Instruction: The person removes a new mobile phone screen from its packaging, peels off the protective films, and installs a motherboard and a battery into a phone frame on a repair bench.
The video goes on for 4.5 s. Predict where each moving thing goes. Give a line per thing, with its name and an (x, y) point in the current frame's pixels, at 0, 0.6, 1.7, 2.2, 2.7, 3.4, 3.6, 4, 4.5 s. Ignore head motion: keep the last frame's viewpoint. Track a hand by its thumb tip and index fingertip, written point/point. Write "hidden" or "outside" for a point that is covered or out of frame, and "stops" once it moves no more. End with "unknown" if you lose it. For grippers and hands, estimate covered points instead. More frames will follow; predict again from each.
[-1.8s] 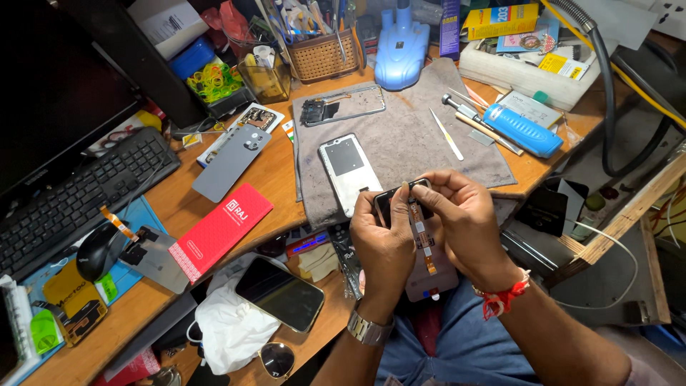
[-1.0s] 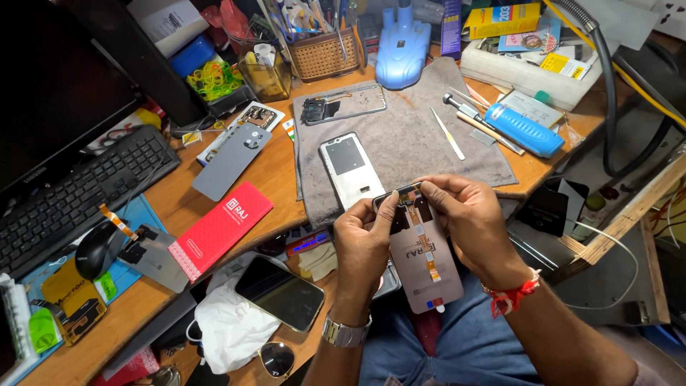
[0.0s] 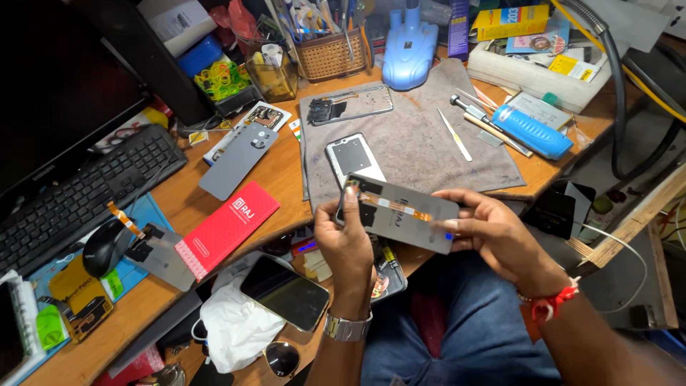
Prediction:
replacement phone screen with orange flex cable: (399, 213) (428, 212) (486, 175) (490, 179) (484, 160) (410, 144) (408, 141) (399, 134) (397, 139)
phone frame with motherboard: (356, 167) (356, 167) (366, 169) (369, 170) (356, 170) (326, 145) (326, 144) (334, 151) (355, 160)
left hand: (349, 193)/(352, 201) (416, 252)/(416, 252) (356, 164)/(331, 175) (370, 158)/(332, 166) (340, 152)/(326, 154) (298, 137)/(310, 123) (298, 139)/(307, 123) (308, 144)/(325, 132) (343, 162)/(361, 157)
right hand: (449, 222)/(434, 198) (456, 180)/(453, 157) (521, 203)/(457, 179) (523, 208)/(462, 182) (497, 195)/(466, 159) (422, 192)/(423, 125) (422, 194)/(425, 122) (411, 198)/(423, 116) (395, 197)/(410, 129)

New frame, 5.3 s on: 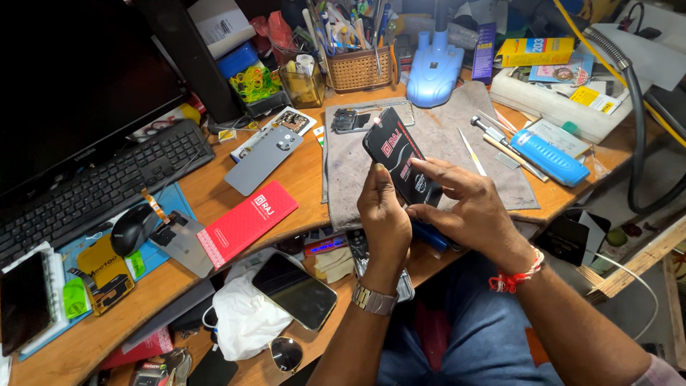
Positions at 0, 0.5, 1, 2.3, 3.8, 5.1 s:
replacement phone screen with orange flex cable: (401, 158) (408, 164) (413, 196) (439, 240) hidden hidden
phone frame with motherboard: (394, 165) hidden hidden hidden (423, 259) (416, 178)
left hand: (382, 168)/(401, 162) (385, 171)/(405, 174) (386, 162)/(385, 152) (425, 201)/(417, 182) (377, 219)/(424, 211) (412, 174)/(440, 173)
right hand: (411, 217)/(413, 161) (412, 219)/(414, 164) (414, 242)/(421, 189) (449, 235)/(438, 219) (421, 230)/(416, 213) (421, 150)/(419, 130)

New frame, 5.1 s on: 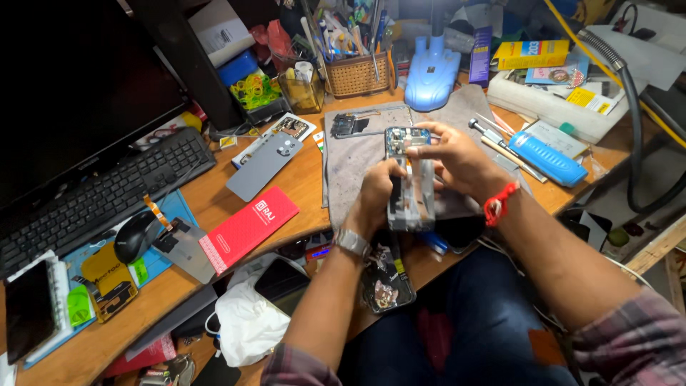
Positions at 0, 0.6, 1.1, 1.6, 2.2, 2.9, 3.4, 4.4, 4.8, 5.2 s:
left hand: (405, 174)/(433, 173) (400, 159)/(437, 159) (397, 159)/(434, 158) (402, 157)/(435, 159) (409, 152)/(435, 158) (408, 149)/(437, 157) (368, 129)/(431, 143) (366, 128)/(433, 144) (372, 130)/(433, 147) (361, 129)/(432, 144)

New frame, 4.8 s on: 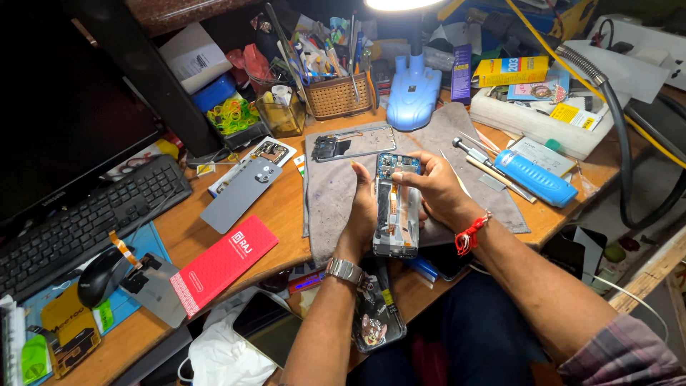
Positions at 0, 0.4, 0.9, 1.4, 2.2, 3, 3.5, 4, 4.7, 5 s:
phone frame with motherboard: (398, 205) (392, 205) (395, 206) (395, 207) (393, 206) (376, 204) (374, 203) (372, 203) stops
silver phone battery with green pull tab: (543, 157) (543, 157) (543, 157) (543, 157) (543, 157) (543, 157) (528, 160) (545, 148) (394, 205) (394, 201)
left hand: (350, 166)/(413, 181) (338, 166)/(411, 177) (346, 167)/(414, 184) (344, 167)/(413, 179) (344, 168)/(409, 178) (314, 176)/(392, 179) (315, 178)/(388, 174) (316, 177)/(385, 173) (320, 177)/(371, 164) (324, 179)/(369, 163)
right hand: (397, 176)/(395, 161) (398, 172)/(389, 164) (397, 175)/(389, 166) (395, 176)/(390, 165) (392, 176)/(392, 166) (536, 141)/(542, 136) (536, 180)/(560, 155) (557, 148)/(573, 138) (412, 214)/(413, 208) (412, 210)/(412, 208)

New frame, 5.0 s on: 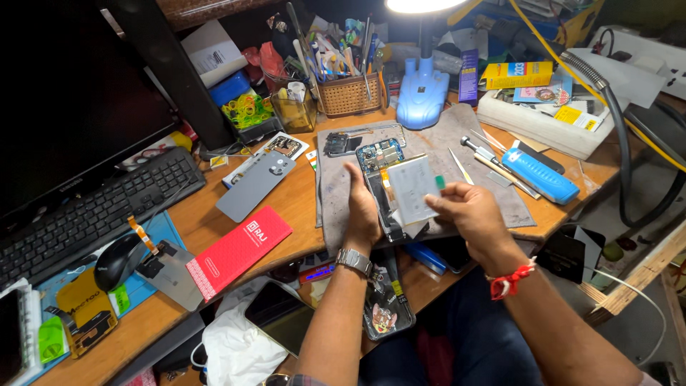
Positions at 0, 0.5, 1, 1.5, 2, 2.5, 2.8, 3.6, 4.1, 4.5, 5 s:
phone frame with motherboard: (390, 187) (392, 191) (387, 188) (390, 189) (387, 190) (392, 193) (393, 193) (398, 194) (400, 197) stops
silver phone battery with green pull tab: (413, 190) (508, 145) (409, 191) (397, 197) (393, 200) (396, 203) (398, 204) (402, 206) (402, 209) stops
small white paper square: (414, 227) (459, 172) stops
left hand: (345, 166)/(388, 154) (349, 162)/(403, 161) (341, 171)/(380, 154) (337, 171)/(402, 166) (342, 167)/(398, 161) (392, 176)/(408, 170) (400, 185)/(405, 171) (403, 187)/(407, 174) (405, 183)/(410, 176) (409, 190)/(415, 179) (408, 190)/(416, 180)
right hand: (430, 199)/(429, 197) (522, 150)/(509, 144) (425, 193)/(423, 194) (409, 198)/(414, 192) (406, 208)/(417, 197) (418, 200)/(422, 186) (411, 174)/(410, 163) (415, 185)/(408, 168) (415, 192)/(407, 171) (418, 197)/(415, 175) (421, 199)/(418, 175)

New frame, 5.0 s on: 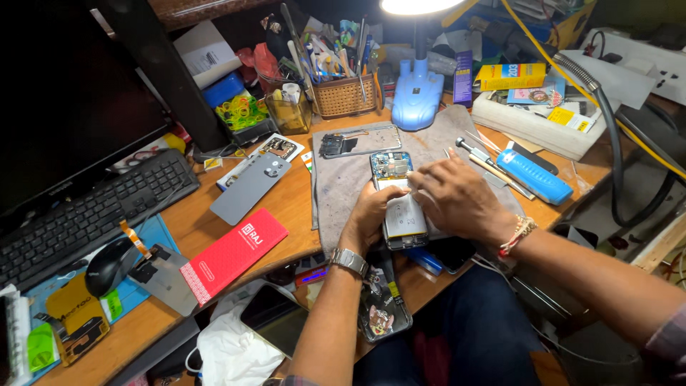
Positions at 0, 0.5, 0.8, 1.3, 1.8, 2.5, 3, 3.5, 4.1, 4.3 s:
replacement phone screen with orange flex cable: hidden hidden hidden hidden (383, 175) (397, 183) (399, 183) stops
phone frame with motherboard: (399, 199) (396, 198) (397, 198) (391, 189) (383, 173) (396, 177) (398, 177) stops
left hand: (404, 188)/(412, 178) (398, 192)/(407, 170) (400, 193)/(407, 173) (343, 156)/(396, 153) (358, 155)/(349, 153) (367, 148)/(372, 167) (371, 148)/(374, 166) stops
right hand: (417, 196)/(414, 173) (407, 169)/(398, 151) (406, 172)/(401, 151) (393, 193)/(396, 156) (401, 190)/(391, 171) (411, 174)/(401, 173) stops

